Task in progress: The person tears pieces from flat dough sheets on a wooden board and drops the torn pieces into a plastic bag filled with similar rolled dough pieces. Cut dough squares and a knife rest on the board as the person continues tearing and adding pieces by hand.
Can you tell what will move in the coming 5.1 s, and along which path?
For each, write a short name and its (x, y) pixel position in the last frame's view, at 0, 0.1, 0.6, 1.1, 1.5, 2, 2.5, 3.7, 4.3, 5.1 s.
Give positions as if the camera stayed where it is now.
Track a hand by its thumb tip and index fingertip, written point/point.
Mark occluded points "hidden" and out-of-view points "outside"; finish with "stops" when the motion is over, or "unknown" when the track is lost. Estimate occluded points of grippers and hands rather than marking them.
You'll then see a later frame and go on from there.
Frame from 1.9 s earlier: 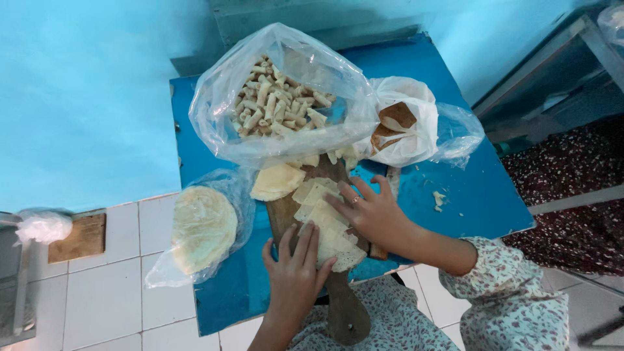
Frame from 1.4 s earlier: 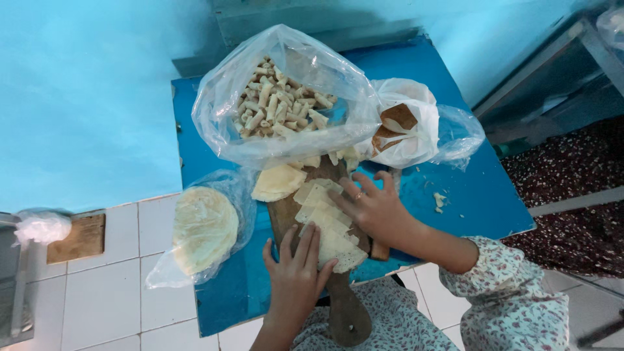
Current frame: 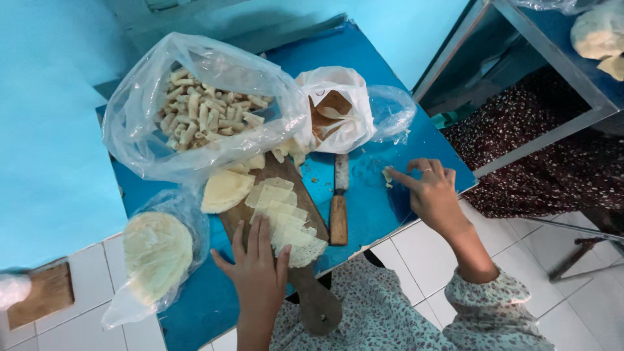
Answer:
white plastic spoon: (338, 116) (338, 116) (338, 116) (338, 116) (338, 116) (338, 116) (338, 116) (340, 117) (348, 111) (351, 113)
left hand: (288, 245)/(265, 219) (287, 244)/(265, 219) (290, 243)/(267, 218) (293, 242)/(268, 218) (293, 243)/(269, 218) outside outside (261, 255)/(229, 228) (268, 253)/(244, 228) (277, 268)/(259, 261)
right hand: (418, 187)/(389, 172) (419, 187)/(389, 172) (339, 195)/(312, 184) (297, 189)/(273, 176) (295, 184)/(269, 171) (339, 145)/(312, 126) (367, 120)/(347, 98) (340, 118)/(344, 99) (337, 114)/(341, 95) (371, 107)/(385, 85)

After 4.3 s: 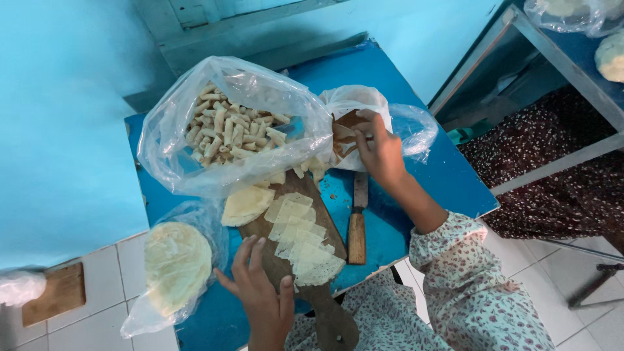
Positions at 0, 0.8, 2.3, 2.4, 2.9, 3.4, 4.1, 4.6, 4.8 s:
left hand: (285, 269)/(262, 242) (291, 283)/(275, 275) (314, 280)/(308, 276) (312, 281)/(308, 273) (315, 279)/(309, 269) stops
right hand: (357, 131)/(363, 113) (392, 125)/(407, 105) (379, 160)/(391, 135) (360, 211)/(372, 189) (343, 274)/(339, 243) (346, 272)/(335, 243) (342, 273)/(347, 237) (327, 276)/(331, 265) (326, 283)/(330, 273)

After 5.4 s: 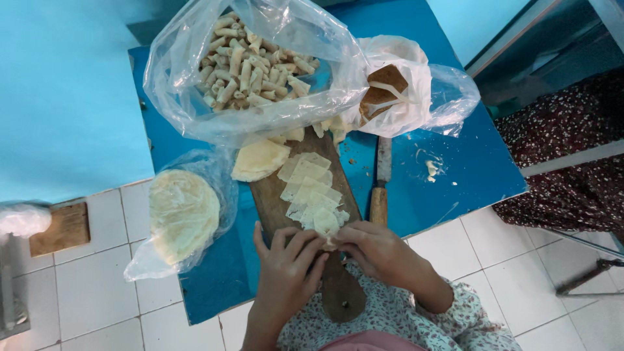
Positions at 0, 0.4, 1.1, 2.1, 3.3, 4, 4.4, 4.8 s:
thin dough wrapper: (329, 237) (328, 234) (326, 229) (324, 224) (327, 221) (360, 162) hidden hidden
left hand: (324, 258)/(322, 243) (321, 249)/(323, 239) (321, 242)/(320, 238) (318, 232)/(319, 227) (312, 222)/(312, 214) (313, 222)/(306, 203) (313, 224)/(305, 209) (312, 227)/(304, 212)
right hand: (341, 252)/(339, 235) (337, 250)/(341, 229) (336, 246)/(335, 223) (333, 233)/(332, 215) (337, 237)/(330, 226) (367, 169)/(387, 166) (388, 93)/(405, 60) (401, 105)/(411, 81)

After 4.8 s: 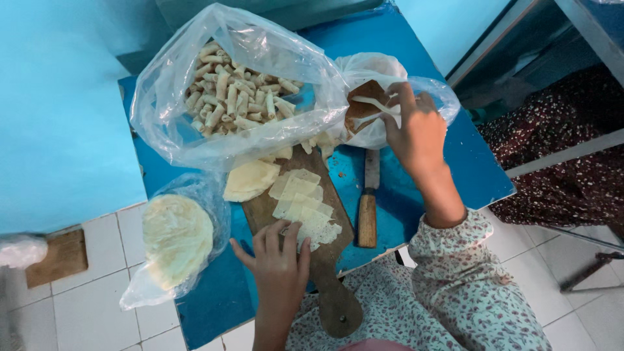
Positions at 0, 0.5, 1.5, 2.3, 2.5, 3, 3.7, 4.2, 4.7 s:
white plastic spoon: (378, 104) (375, 106) (381, 105) (382, 105) (370, 133) (333, 219) (371, 179) (372, 113) (372, 113)
left hand: (307, 241)/(297, 227) (307, 242)/(299, 228) (307, 260)/(289, 244) (299, 246)/(294, 236) (299, 246)/(292, 235) (301, 251)/(294, 236) (304, 252)/(298, 238) (321, 253)/(307, 239) (319, 249)/(314, 244)
right hand: (385, 117)/(393, 94) (385, 122)/(386, 97) (387, 101)/(417, 72) (400, 94)/(429, 69) (388, 124)/(413, 94) (350, 219)/(363, 201) (392, 186)/(417, 178) (338, 238)/(336, 207) (331, 235)/(331, 202)

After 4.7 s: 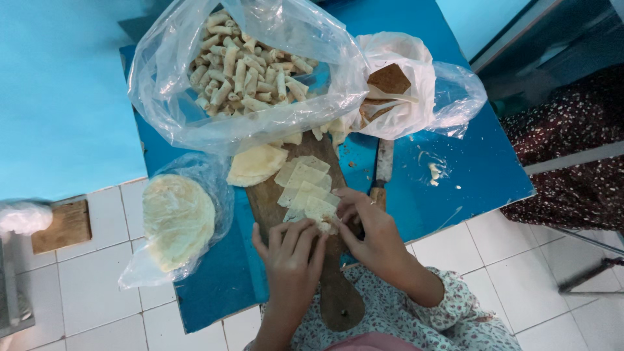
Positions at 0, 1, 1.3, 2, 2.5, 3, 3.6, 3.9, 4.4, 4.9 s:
thin dough wrapper: (324, 220) (322, 222) (320, 220) (317, 214) (317, 216) (316, 215) (315, 212) (314, 214) (313, 219) (308, 218)
left hand: (323, 238)/(318, 233) (321, 239)/(318, 227) (323, 243)/(320, 229) (318, 233)/(317, 221) (316, 226)/(314, 218) (316, 228)/(312, 221) (313, 225)/(311, 217) (307, 226)/(308, 213) (304, 227)/(305, 214) (302, 228)/(298, 216)
right hand: (336, 224)/(338, 191) (328, 236)/(333, 211) (338, 236)/(331, 209) (328, 233)/(317, 213) (330, 226)/(318, 196) (332, 213)/(314, 190) (324, 221)/(309, 201) (326, 213)/(308, 188) (327, 224)/(314, 209) (332, 233)/(316, 215)

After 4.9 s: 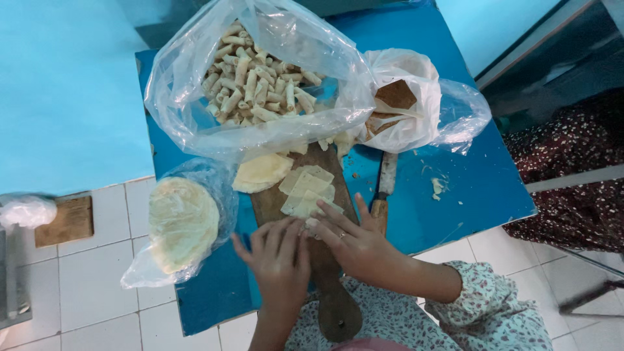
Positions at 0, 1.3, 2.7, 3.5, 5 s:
white plastic spoon: (397, 111) (397, 111) (402, 98) (407, 111) (356, 193)
thin dough wrapper: (311, 226) (309, 189) hidden hidden hidden
left hand: (305, 236)/(301, 224) (291, 204)/(296, 191) (303, 241)/(287, 229) (295, 229)/(287, 217) (297, 230)/(288, 216)
right hand: (334, 242)/(319, 224) (379, 177)/(382, 154) (406, 105)/(410, 72) (427, 107)/(448, 73) (382, 181)/(387, 152)

